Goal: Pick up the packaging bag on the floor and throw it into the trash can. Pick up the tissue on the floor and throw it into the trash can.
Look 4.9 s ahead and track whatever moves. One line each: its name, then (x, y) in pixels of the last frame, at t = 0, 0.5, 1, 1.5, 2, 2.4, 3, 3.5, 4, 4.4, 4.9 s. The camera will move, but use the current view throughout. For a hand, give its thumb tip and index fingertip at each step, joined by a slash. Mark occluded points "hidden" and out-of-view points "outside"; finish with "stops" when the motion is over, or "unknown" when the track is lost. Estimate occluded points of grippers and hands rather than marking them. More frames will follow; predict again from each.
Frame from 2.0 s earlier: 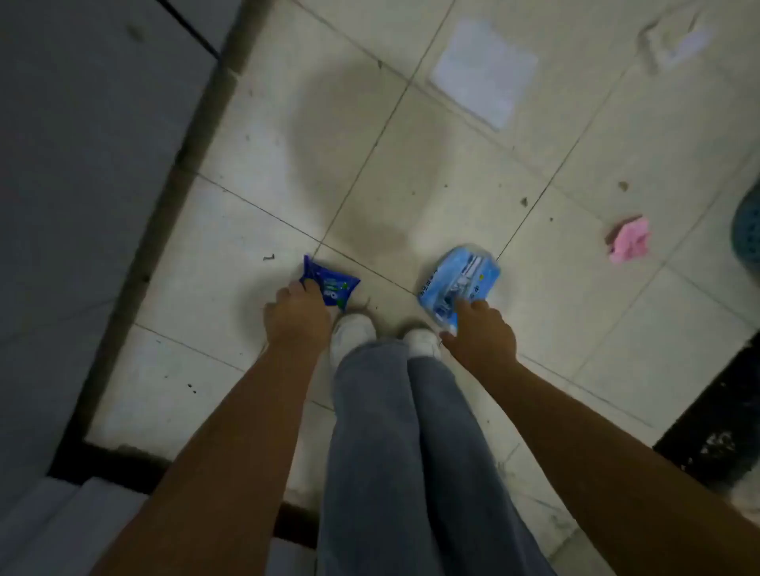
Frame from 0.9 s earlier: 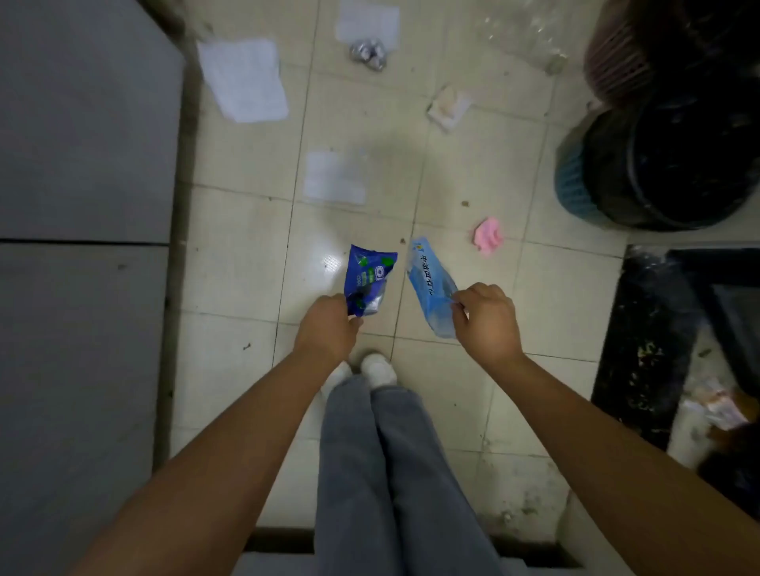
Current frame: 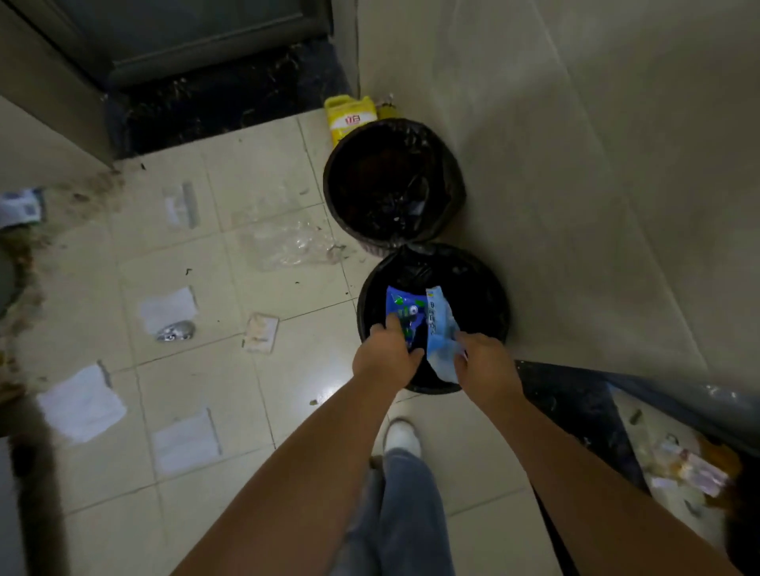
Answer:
light blue packaging bag: (442, 335) (425, 336) stops
small white tissue: (186, 443) (186, 443) (186, 443) (186, 443) (198, 437) (288, 400) (293, 403) (303, 373) (300, 404) (302, 394) (325, 381)
crumpled pink tissue: (336, 426) (336, 426) (336, 426) (336, 426) (336, 426) (336, 426) (336, 426) (336, 426) (336, 426) (329, 431) (357, 427)
left hand: (417, 347)/(387, 319) (297, 399)/(281, 352) (59, 513)/(41, 473) (165, 470)/(159, 451) (168, 457)/(171, 460) (251, 440)/(256, 427) (252, 429)/(252, 434) (267, 391)/(266, 394) (262, 420)/(258, 426) (275, 398)/(277, 395) (269, 424)/(270, 425)
right hand: (458, 351)/(456, 342) (344, 370)/(362, 325) (129, 471)/(154, 422) (198, 442)/(210, 414) (227, 430)/(244, 412) (319, 430)/(343, 418) (325, 443)/(322, 445) (328, 436)/(341, 432) (325, 458)/(328, 459) (320, 444)/(336, 435) (330, 456)/(341, 448)

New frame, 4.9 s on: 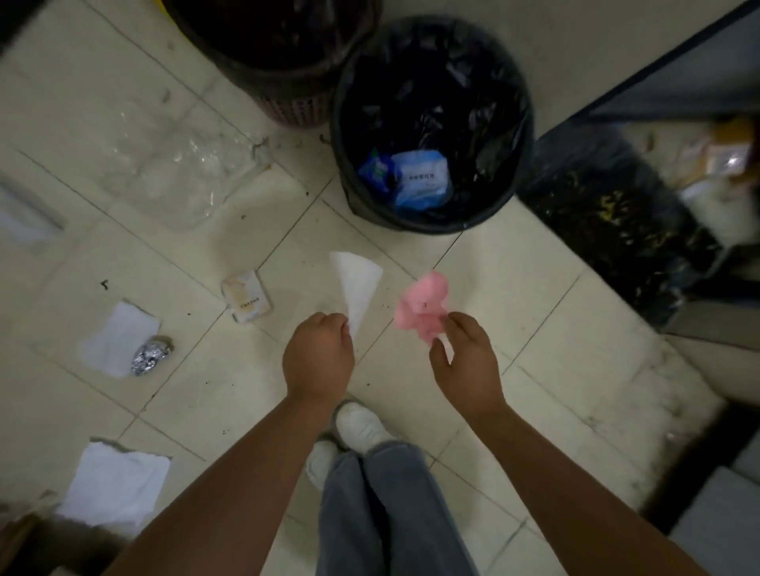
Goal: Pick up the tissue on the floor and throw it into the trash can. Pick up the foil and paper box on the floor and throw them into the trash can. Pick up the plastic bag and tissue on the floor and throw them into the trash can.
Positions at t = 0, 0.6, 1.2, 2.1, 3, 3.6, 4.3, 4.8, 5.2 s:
small white tissue: (356, 284) (363, 121) (376, 123) (376, 123) (376, 123) (376, 123) hidden hidden hidden
crumpled pink tissue: (423, 305) (423, 149) (408, 154) stops
crumpled foil ball: (151, 354) (151, 354) (151, 354) (151, 347) (108, 291) (394, 62) hidden hidden hidden
small beige and white paper box: (246, 296) (246, 296) (246, 296) (240, 298) (203, 264) (483, 106) hidden hidden hidden
left hand: (336, 359)/(340, 359) (404, 134)/(394, 132) (139, 238)/(69, 210) (158, 397)/(141, 362) (83, 363)/(56, 317) (392, 89)/(364, 35) (103, 161)/(54, 140) outside (126, 260)/(100, 261)
right hand: (433, 342)/(432, 329) (465, 120)/(459, 116) (154, 111)/(186, 81) (208, 299)/(208, 282) (184, 236)/(197, 240) (529, 28)/(537, 46) (196, 24)/(220, 7) (136, 142)/(153, 123) (195, 199)/(163, 168)

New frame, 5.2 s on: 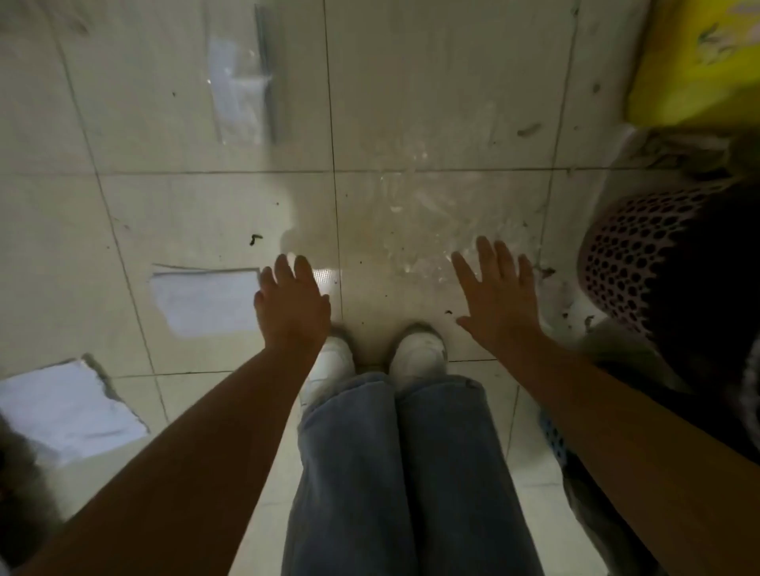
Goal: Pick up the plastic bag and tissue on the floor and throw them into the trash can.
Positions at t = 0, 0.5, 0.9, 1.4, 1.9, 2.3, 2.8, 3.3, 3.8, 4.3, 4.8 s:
small white tissue: (210, 302) (197, 304) (201, 303) (304, 310) outside outside (722, 538) (710, 537) stops
large clear plastic bag: (457, 223) (454, 224) (453, 211) (500, 370) outside outside (729, 518) outside hidden hidden hidden
left hand: (324, 291)/(291, 253) (254, 291)/(248, 282) (259, 315)/(257, 306) (289, 353)/(306, 346) unknown
right hand: (455, 311)/(460, 241) (411, 269)/(407, 258) (410, 260)/(408, 250) (490, 345)/(479, 346) outside outside (723, 573)/(709, 523) outside unknown

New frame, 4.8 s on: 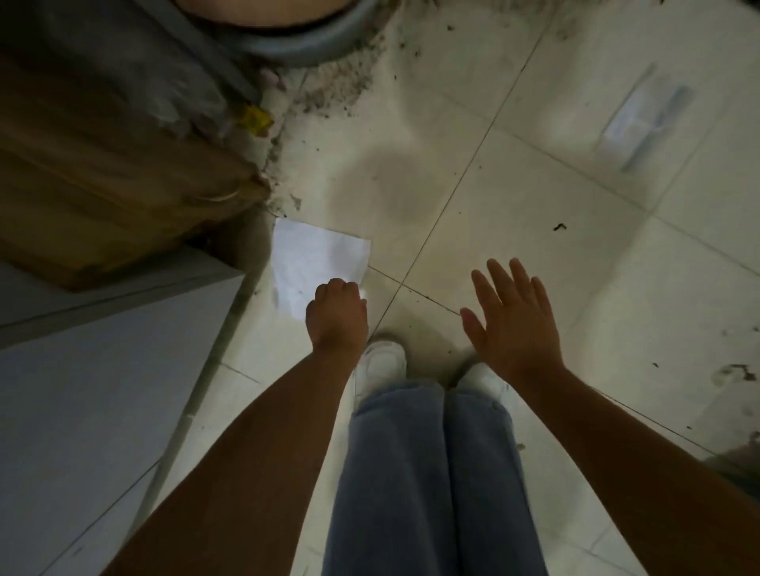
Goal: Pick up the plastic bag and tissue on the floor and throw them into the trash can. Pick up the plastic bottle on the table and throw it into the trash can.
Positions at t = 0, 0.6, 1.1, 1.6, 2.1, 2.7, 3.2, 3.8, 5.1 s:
large white tissue: (317, 266) (357, 260) (471, 174) (477, 168) (612, 221) outside outside outside outside
small clear zip bag: (644, 119) (644, 119) (638, 122) (632, 124) (644, 292) outside outside hidden hidden
left hand: (363, 290)/(347, 278) (393, 277)/(390, 277) (501, 188)/(506, 187) (531, 150)/(520, 154) (619, 226)/(594, 230) outside outside outside unknown
right hand: (454, 293)/(478, 290) (504, 232)/(522, 226) (634, 147)/(662, 162) (651, 151)/(651, 151) (705, 301)/(683, 305) outside outside outside unknown

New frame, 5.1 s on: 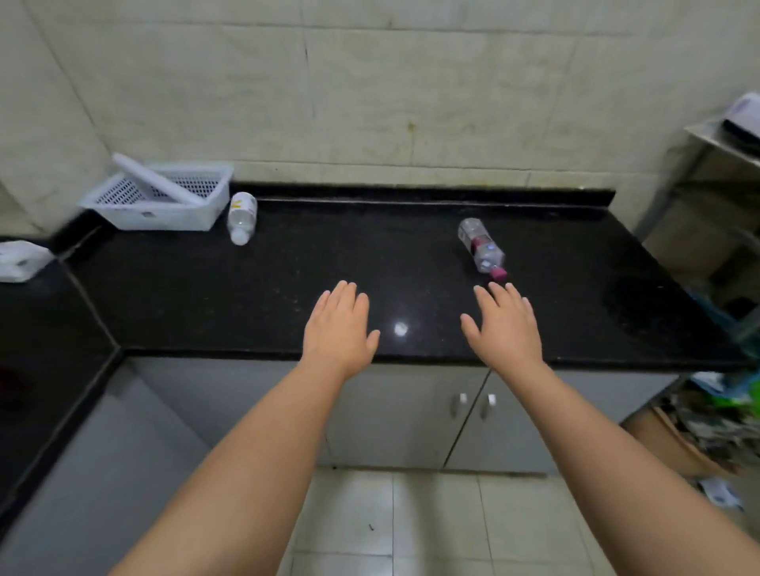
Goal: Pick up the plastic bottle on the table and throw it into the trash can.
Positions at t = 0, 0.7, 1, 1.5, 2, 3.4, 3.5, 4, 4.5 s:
clear bottle with magenta cap: (481, 247) (473, 230) (404, 205) (311, 191) (411, 188) hidden hidden outside hidden
plastic bottle with white label: (242, 216) (242, 216) (242, 216) (243, 207) (377, 177) hidden outside outside outside
left hand: (380, 323)/(362, 284) (391, 228)/(381, 212) (326, 225)/(314, 209) (246, 230)/(234, 223) (374, 180)/(378, 167) unknown
right hand: (464, 314)/(478, 284) (478, 264)/(496, 251) (421, 229)/(429, 225) (321, 213)/(328, 205) (414, 198)/(430, 193) unknown

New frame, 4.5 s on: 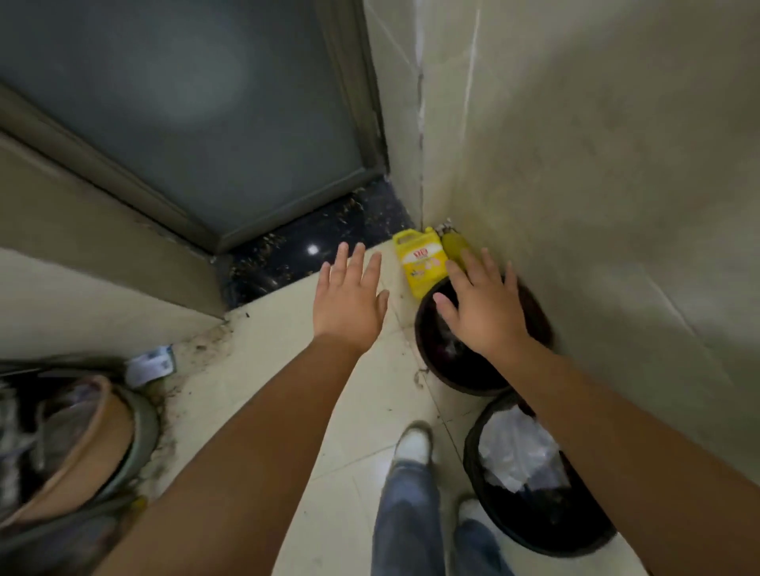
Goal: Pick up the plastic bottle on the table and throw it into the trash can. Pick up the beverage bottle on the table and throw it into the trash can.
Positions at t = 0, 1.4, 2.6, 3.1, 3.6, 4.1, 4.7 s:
beverage bottle with red label: hidden hidden hidden hidden hidden (491, 323) (476, 341)

